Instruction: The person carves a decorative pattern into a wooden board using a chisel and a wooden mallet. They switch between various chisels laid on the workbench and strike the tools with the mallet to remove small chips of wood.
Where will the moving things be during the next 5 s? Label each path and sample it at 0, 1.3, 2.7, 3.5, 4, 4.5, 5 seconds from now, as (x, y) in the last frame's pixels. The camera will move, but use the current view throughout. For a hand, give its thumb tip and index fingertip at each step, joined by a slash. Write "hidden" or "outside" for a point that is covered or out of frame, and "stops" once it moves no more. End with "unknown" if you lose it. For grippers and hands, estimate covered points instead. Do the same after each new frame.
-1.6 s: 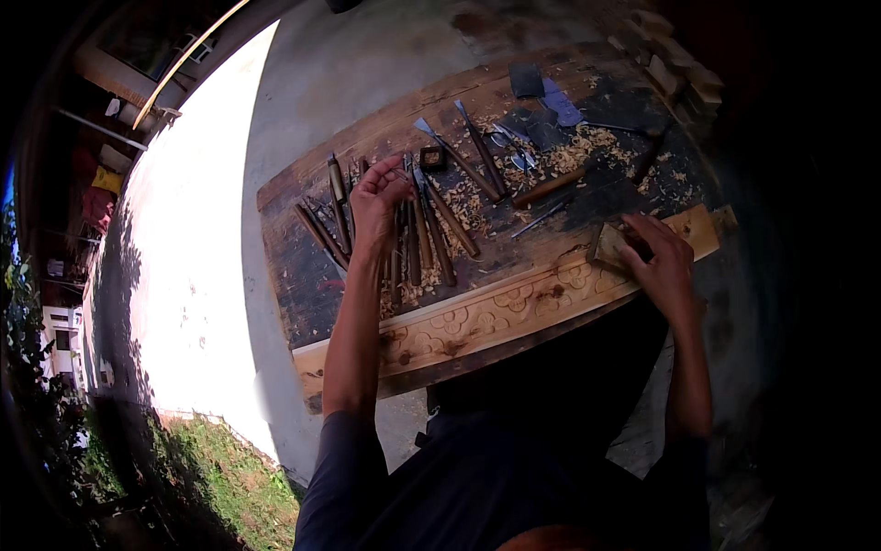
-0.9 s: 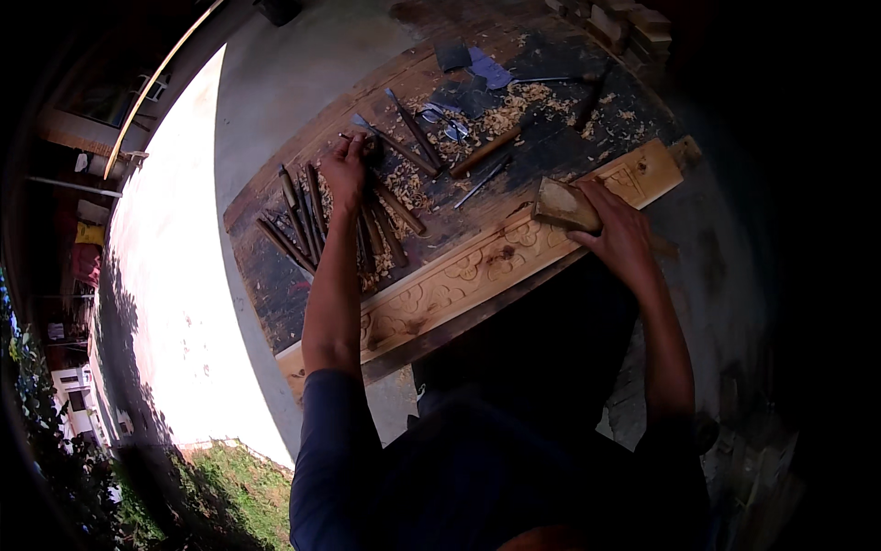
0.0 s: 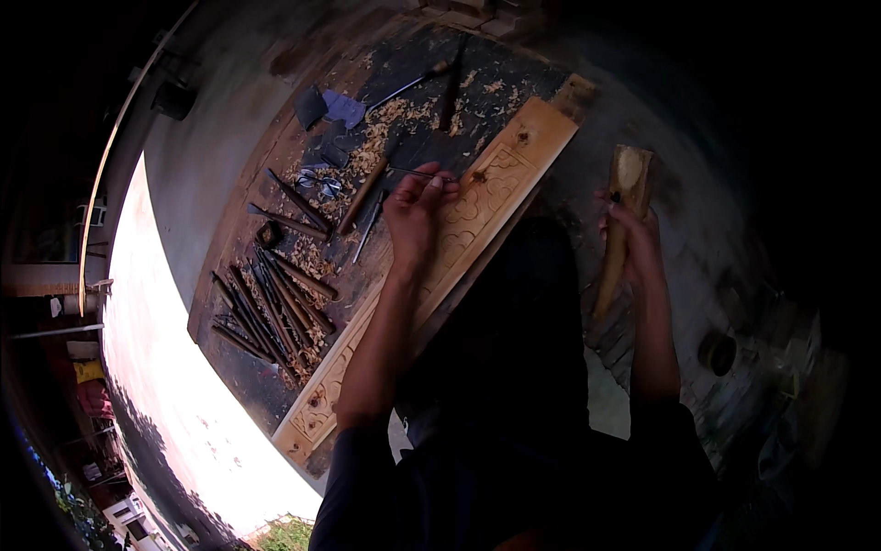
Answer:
wooden mallet: (626, 200) (544, 164) (496, 139) (491, 138) (511, 133) (520, 147) (509, 159)
small thin metal chisel: (417, 174) (437, 185) (453, 177) (453, 173) (461, 174) (456, 176) (454, 177)
left hand: (436, 174)/(442, 168) (450, 195)/(454, 193) (452, 195)/(455, 185) (451, 194)/(451, 186) (451, 193)/(461, 183) (453, 197)/(455, 184) (460, 205)/(465, 194)
right hand: (611, 200)/(607, 185) (536, 185)/(553, 152) (521, 151)/(482, 99) (503, 152)/(474, 97) (519, 150)/(508, 93) (530, 158)/(520, 110) (529, 164)/(501, 122)

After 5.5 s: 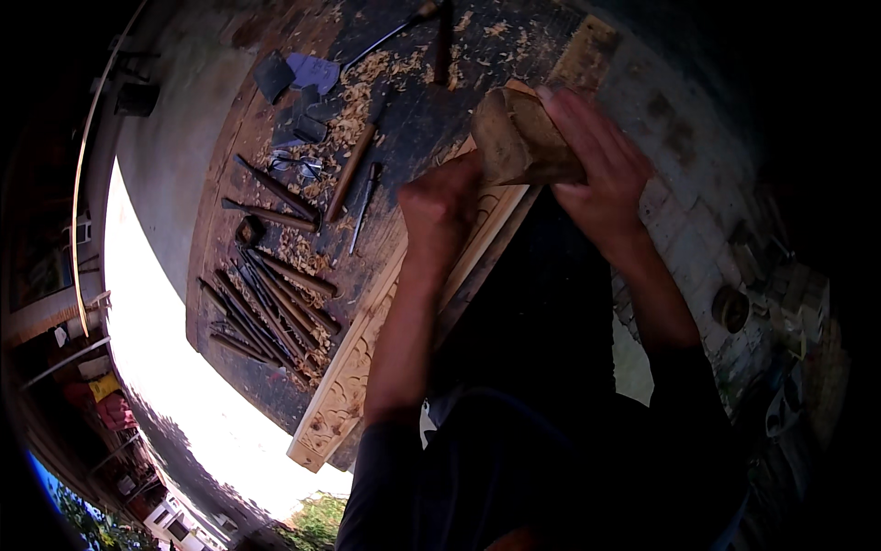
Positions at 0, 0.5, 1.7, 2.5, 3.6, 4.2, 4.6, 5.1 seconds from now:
wooden mallet: (530, 139) (517, 112) (486, 110) (487, 113) (540, 144) (555, 190) (548, 203) (552, 205)
small thin metal chisel: (451, 141) (448, 142) hidden hidden (430, 173) (471, 195) hidden hidden
left hand: (466, 178)/(482, 159) (452, 163)/(452, 150) (462, 166)/(464, 163) (466, 161)/(461, 148) (443, 185)/(447, 179) (470, 213)/(474, 202) (482, 229)/(496, 216) (467, 216)/(483, 204)
right hand: (556, 145)/(540, 92) (538, 118)/(509, 63) (520, 112)/(463, 68) (515, 110)/(470, 56) (547, 162)/(535, 97) (560, 199)/(561, 149) (584, 200)/(546, 168) (585, 207)/(560, 173)

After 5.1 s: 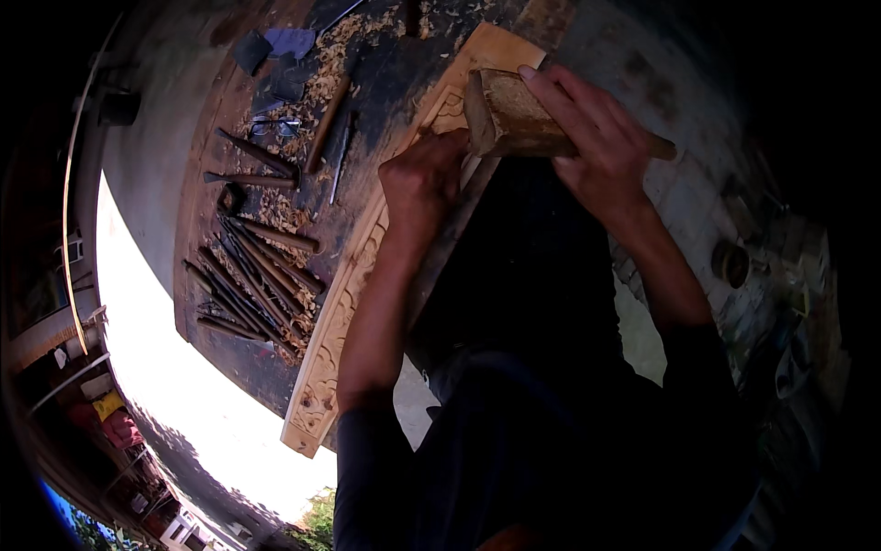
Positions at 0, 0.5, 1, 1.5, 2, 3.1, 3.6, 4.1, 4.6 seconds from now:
wooden mallet: (530, 117) (509, 105) (492, 106) (495, 98) (486, 88) (473, 81) (486, 83) (516, 61) (516, 64)
left hand: (448, 152)/(462, 137) (445, 150)/(454, 138) (446, 154)/(450, 148) (445, 152)/(449, 149) (445, 145)/(450, 135) (444, 137)/(441, 132) (447, 140)/(446, 131) (447, 132)/(444, 122) (442, 134)/(442, 124)
right hand: (566, 125)/(531, 75) (548, 104)/(497, 58) (532, 100)/(478, 60) (526, 101)/(483, 52) (526, 90)/(469, 46) (518, 84)/(446, 39) (529, 84)/(460, 40) (547, 84)/(521, 15) (541, 87)/(517, 26)

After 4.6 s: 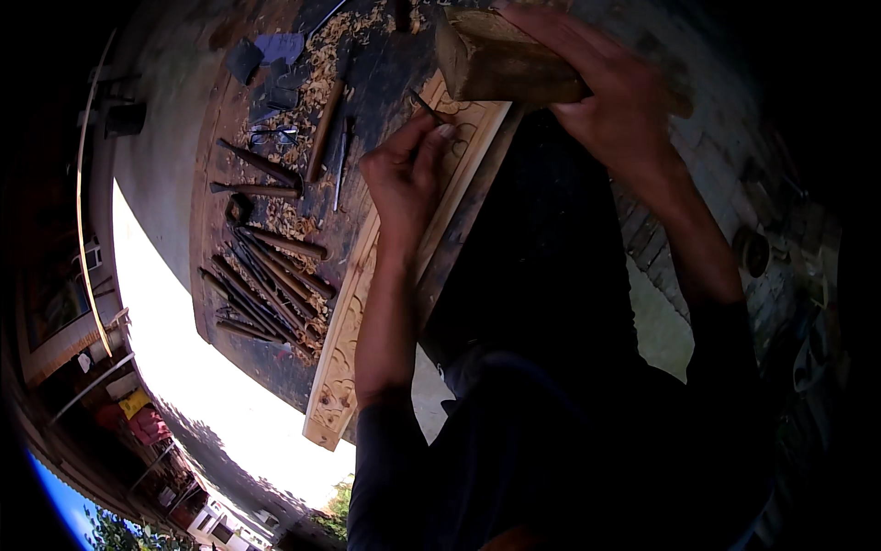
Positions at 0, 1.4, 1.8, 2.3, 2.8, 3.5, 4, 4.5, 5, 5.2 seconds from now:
wooden mallet: (512, 61) (530, 93) (543, 100) (545, 117) (536, 124) (547, 105) (538, 111) (546, 85) (543, 74) (538, 65)
small thin metal chisel: (428, 109) (436, 111) (461, 123) (449, 127) (449, 126) (450, 124) (449, 115) (447, 106) (462, 106) (478, 110)
left hand: (443, 134)/(443, 124) (449, 140)/(452, 129) (453, 145)/(459, 132) (445, 146)/(452, 136) (449, 156)/(465, 138) (450, 142)/(453, 129) (458, 144)/(471, 131) (449, 131)/(448, 117) (456, 132)/(458, 116) (452, 138)/(463, 120)
right hand: (543, 82)/(509, 18) (553, 96)/(532, 43) (557, 109)/(567, 51) (584, 114)/(560, 68) (581, 123)/(551, 76) (568, 111)/(560, 62) (568, 114)/(559, 62) (558, 95)/(565, 42) (556, 89)/(562, 31) (550, 84)/(547, 25)

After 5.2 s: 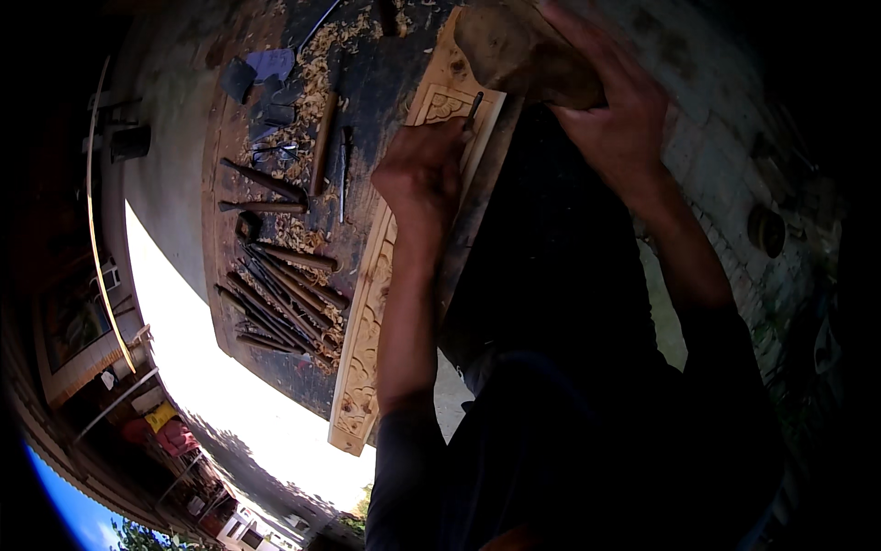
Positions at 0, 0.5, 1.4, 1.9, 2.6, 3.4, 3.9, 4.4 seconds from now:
wooden mallet: (526, 58) (521, 72) (680, 64) (565, 53) (452, 148) (447, 137) stops
small thin metal chisel: (472, 110) (453, 112) (395, 178) (429, 170) hidden hidden hidden hidden
left hand: (450, 140)/(458, 122) (449, 137)/(450, 121) (421, 171)/(416, 165) (444, 169)/(441, 169) (451, 179)/(435, 171) (449, 174)/(450, 174) (447, 177)/(443, 174) (437, 175)/(432, 168)
right hand: (542, 76)/(528, 16) (538, 85)/(521, 24) (647, 52)/(649, 37) (569, 99)/(558, 52) (452, 119)/(376, 153) (462, 107)/(385, 129) (486, 87)/(397, 106) (465, 95)/(392, 105)

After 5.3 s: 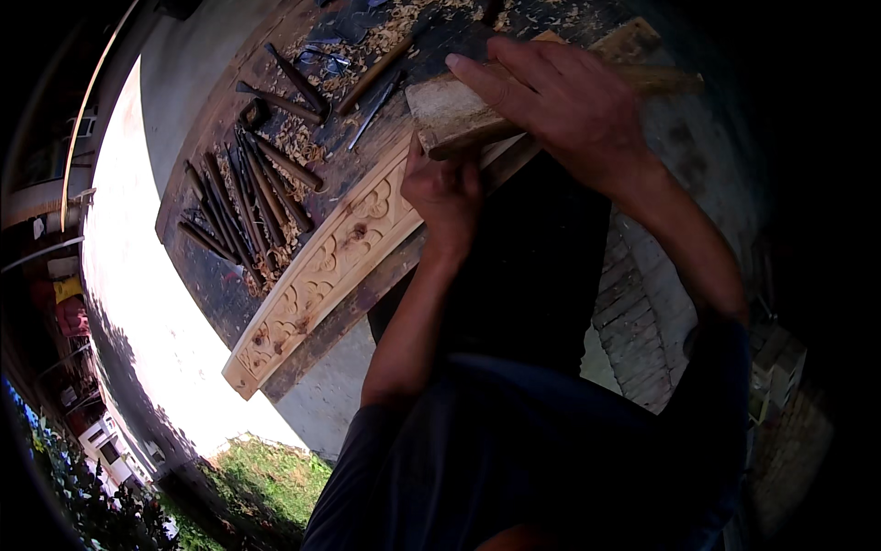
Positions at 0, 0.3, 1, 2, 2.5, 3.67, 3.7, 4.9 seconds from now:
wooden mallet: (489, 106) (483, 105) (495, 107) (518, 113) (516, 93) (507, 87) (507, 87) (509, 76)
small thin metal chisel: hidden hidden hidden hidden (442, 123) (441, 120) (441, 120) (381, 126)
left hand: (462, 153)/(465, 146) (459, 156)/(461, 147) (463, 157)/(461, 150) (482, 153)/(473, 136) (457, 145)/(460, 136) (465, 141)/(464, 143) (465, 140)/(464, 141) (405, 130)/(410, 128)
right hand: (520, 90)/(455, 57) (516, 85)/(448, 56) (530, 92)/(468, 61) (564, 103)/(516, 64) (561, 95)/(506, 44) (547, 94)/(491, 37) (546, 93)/(491, 37) (527, 91)/(502, 31)

